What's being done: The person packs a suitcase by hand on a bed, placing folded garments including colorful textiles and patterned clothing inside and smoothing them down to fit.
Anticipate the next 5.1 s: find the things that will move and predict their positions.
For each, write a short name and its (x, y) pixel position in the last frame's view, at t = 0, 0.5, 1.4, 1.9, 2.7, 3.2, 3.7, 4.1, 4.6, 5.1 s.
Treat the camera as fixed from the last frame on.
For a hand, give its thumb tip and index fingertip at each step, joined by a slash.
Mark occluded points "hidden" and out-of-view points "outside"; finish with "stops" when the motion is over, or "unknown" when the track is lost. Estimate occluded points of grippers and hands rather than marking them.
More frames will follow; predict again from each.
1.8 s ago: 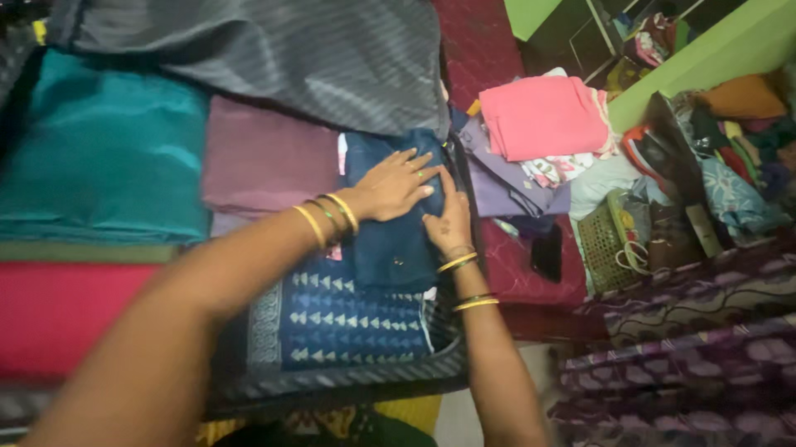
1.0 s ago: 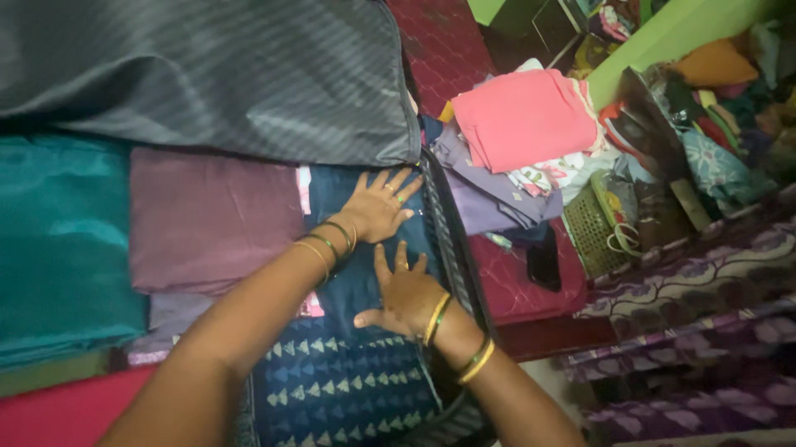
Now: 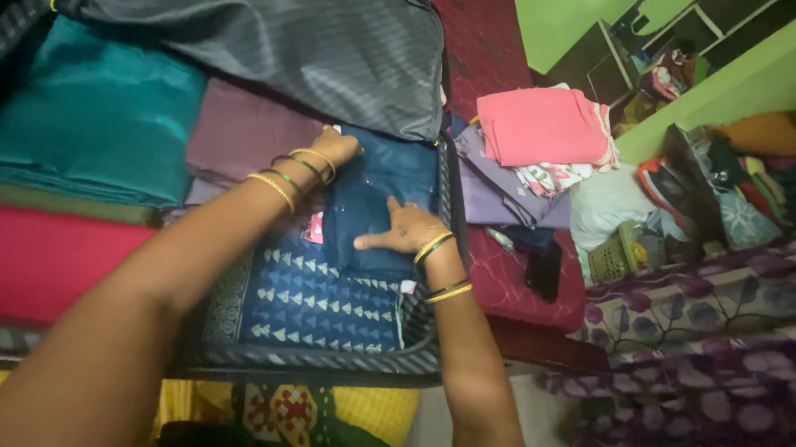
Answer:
folded navy blue garment: (379, 199) (386, 191) (374, 196) (375, 193) (360, 189) stops
red and blue tie-dye cloth: hidden hidden hidden hidden hidden outside outside outside outside (208, 178)
left hand: (359, 148)/(335, 134) (387, 130)/(366, 107) (374, 164)/(373, 132) (380, 164)/(372, 137) (324, 236)/(343, 192) (128, 114)/(125, 82) outside outside outside (158, 229)/(193, 210)
right hand: (359, 245)/(396, 199) (402, 181)/(419, 179) (374, 189)/(398, 155) (360, 248)/(378, 189) (347, 256)/(367, 184) (128, 152)/(93, 86) outside outside (105, 21)/(29, 20) (366, 162)/(339, 173)

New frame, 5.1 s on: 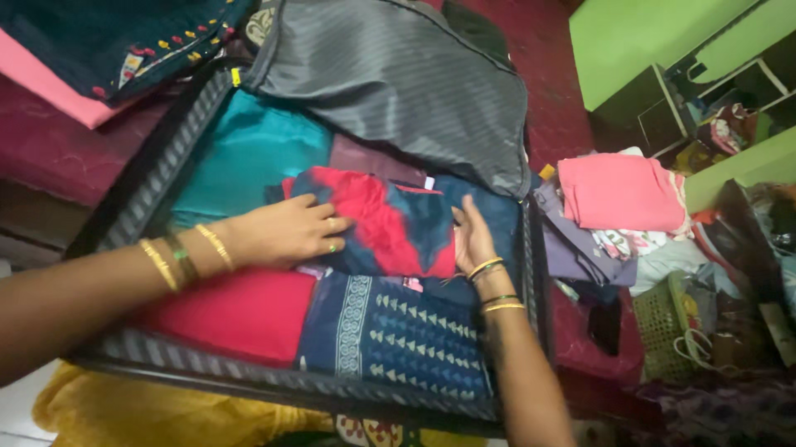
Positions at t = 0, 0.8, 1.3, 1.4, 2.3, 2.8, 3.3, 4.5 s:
red and blue tie-dye cloth: (373, 223) (357, 203) (344, 237) (341, 241) (341, 231) (343, 236) (349, 232) (360, 273)
left hand: (309, 258)/(337, 243) (327, 210)/(344, 188) (340, 163)/(352, 141) (321, 165)/(324, 147) (286, 204)/(283, 197) (290, 208)/(306, 191) (322, 166)/(321, 163) (340, 139)/(354, 117)
right hand: (468, 201)/(438, 208) (393, 257)/(394, 185) (399, 254)/(396, 206) (406, 260)/(411, 212) (341, 293)/(347, 270) (380, 262)/(376, 258) (405, 232)/(404, 224) (571, 190)/(579, 160)

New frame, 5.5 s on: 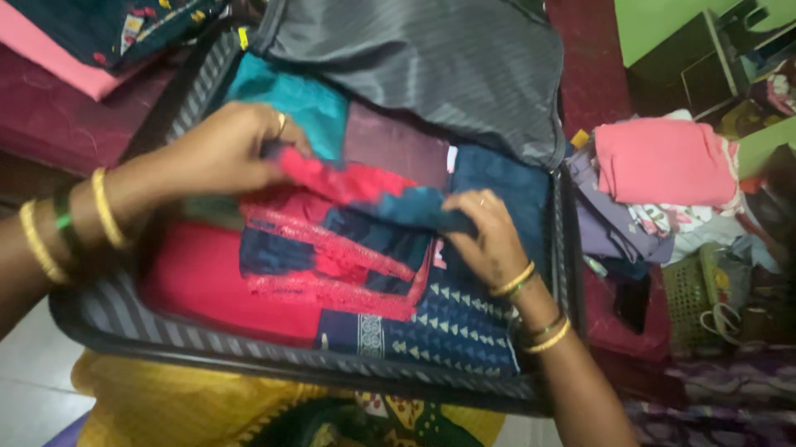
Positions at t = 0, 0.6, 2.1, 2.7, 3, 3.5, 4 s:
red and blue tie-dye cloth: (348, 230) (352, 255) (426, 281) (426, 307) (423, 305) (415, 308) (406, 300)
left hand: (291, 176)/(305, 161) (288, 302)/(279, 277) (352, 290)/(370, 289) (369, 318)/(385, 305) (389, 336)/(423, 280) (361, 354)/(406, 287) (352, 303)/(387, 272)
right hand: (448, 235)/(448, 211) (423, 305)/(430, 289) (504, 327)/(482, 310) (503, 348)/(489, 327) (462, 341)/(458, 288) (487, 367)/(454, 285) (474, 322)/(453, 273)

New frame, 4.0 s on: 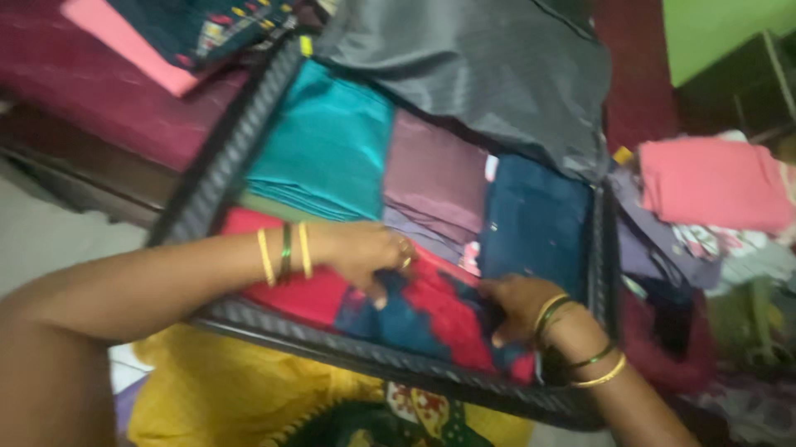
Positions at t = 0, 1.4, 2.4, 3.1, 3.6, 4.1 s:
red and blue tie-dye cloth: (429, 310) (434, 341) stops
dark teal garment with floral embroidery: hidden outside (420, 180) (396, 225) (380, 223) (371, 236)
left hand: (375, 308)/(412, 281) outside (310, 144)/(336, 93) (309, 193)/(314, 177) (300, 205)/(296, 175) (304, 210)/(296, 182)
right hand: (496, 340)/(478, 288) (232, 69)/(235, 48) (508, 193)/(507, 178) (479, 234)/(488, 208) (371, 294)/(361, 236) (407, 198)/(416, 166)

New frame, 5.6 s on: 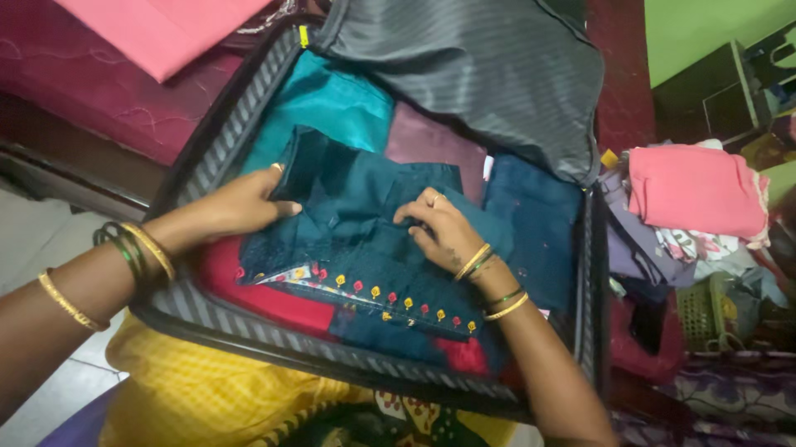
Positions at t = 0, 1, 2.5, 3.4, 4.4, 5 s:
dark teal garment with floral embroidery: (367, 236) (381, 222) (383, 209) (358, 199) (375, 210) (384, 180)
left hand: (297, 207)/(292, 172) (329, 191)/(342, 163) (312, 107)/(315, 124) (291, 85)/(263, 79) (312, 108)/(323, 97) (316, 90)/(302, 93)
right hand: (413, 233)/(398, 218) (408, 273)/(399, 218) (510, 260)/(492, 239) (486, 223)/(493, 200) (462, 243)/(468, 188) (278, 242)/(263, 187)

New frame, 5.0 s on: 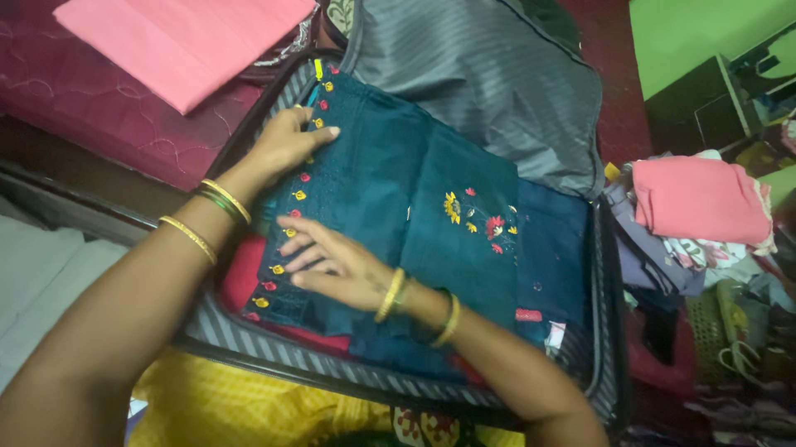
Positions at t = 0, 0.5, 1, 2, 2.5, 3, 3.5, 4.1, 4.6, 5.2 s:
dark teal garment with floral embroidery: (398, 211) (388, 220) (387, 226) (430, 245) (427, 248) (415, 251) (403, 264) (445, 272) (445, 270) (433, 273)
left hand: (333, 128)/(318, 130) (326, 124)/(313, 113) (332, 131)/(316, 149) (330, 159)/(311, 167) (324, 168)/(307, 158) (322, 171)/(300, 157) (447, 222)/(474, 196) (549, 312)/(563, 249) (549, 312)/(560, 246) (548, 311)/(558, 240)
right hand: (302, 279)/(287, 225) (370, 339)/(358, 284) (395, 282)/(403, 254) (615, 308)/(623, 297) (451, 313)/(461, 259) (588, 277)/(590, 261) (583, 273)/(574, 268) (583, 289)/(571, 278) (583, 289)/(567, 277) (568, 289)/(558, 286)

